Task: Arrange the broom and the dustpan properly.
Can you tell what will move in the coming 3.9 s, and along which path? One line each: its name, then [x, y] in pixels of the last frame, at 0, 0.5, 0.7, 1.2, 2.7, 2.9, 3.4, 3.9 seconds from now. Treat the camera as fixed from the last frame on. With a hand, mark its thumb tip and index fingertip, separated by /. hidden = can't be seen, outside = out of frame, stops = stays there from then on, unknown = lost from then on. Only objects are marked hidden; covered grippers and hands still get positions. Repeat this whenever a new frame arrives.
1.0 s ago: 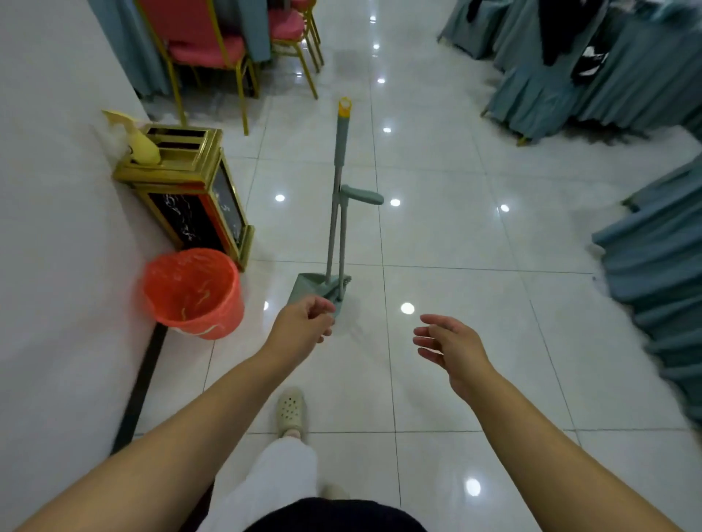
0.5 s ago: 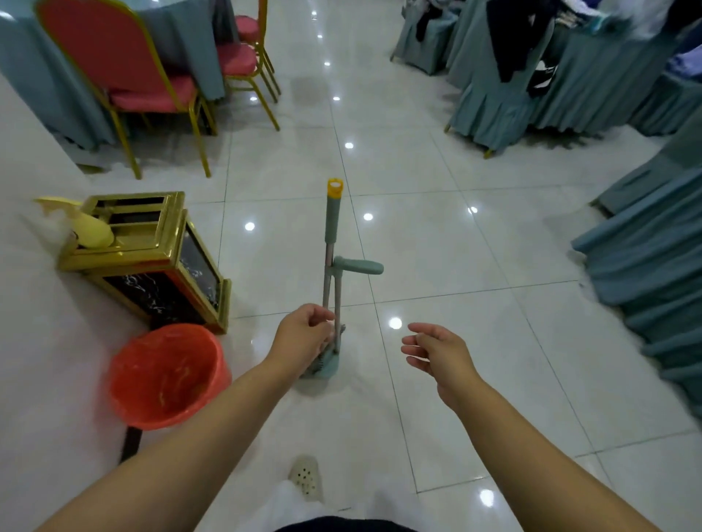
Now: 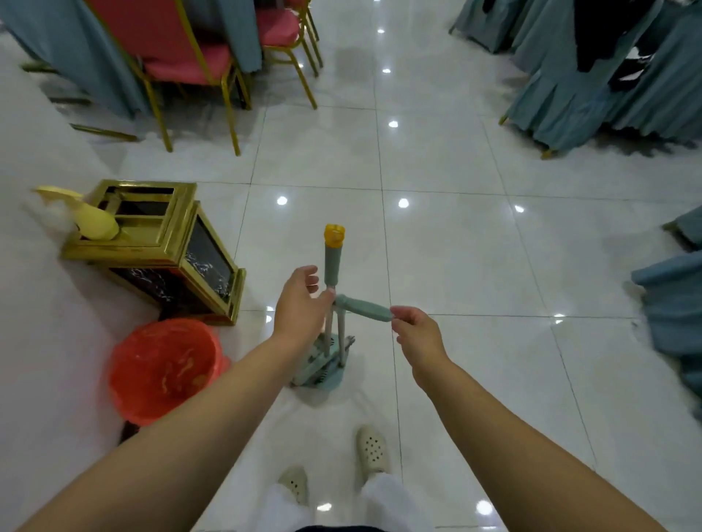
green broom and dustpan set: [331, 324] [333, 330] [330, 334] [310, 349] outside outside outside outside
left hand: [333, 286]/[317, 265] [344, 265]/[340, 260] [342, 269]/[338, 264] [299, 302]/[294, 294] outside outside outside outside
right hand: [397, 322]/[391, 308] [380, 304]/[372, 306] [367, 309]/[360, 310] [331, 340]/[326, 338] outside outside outside outside

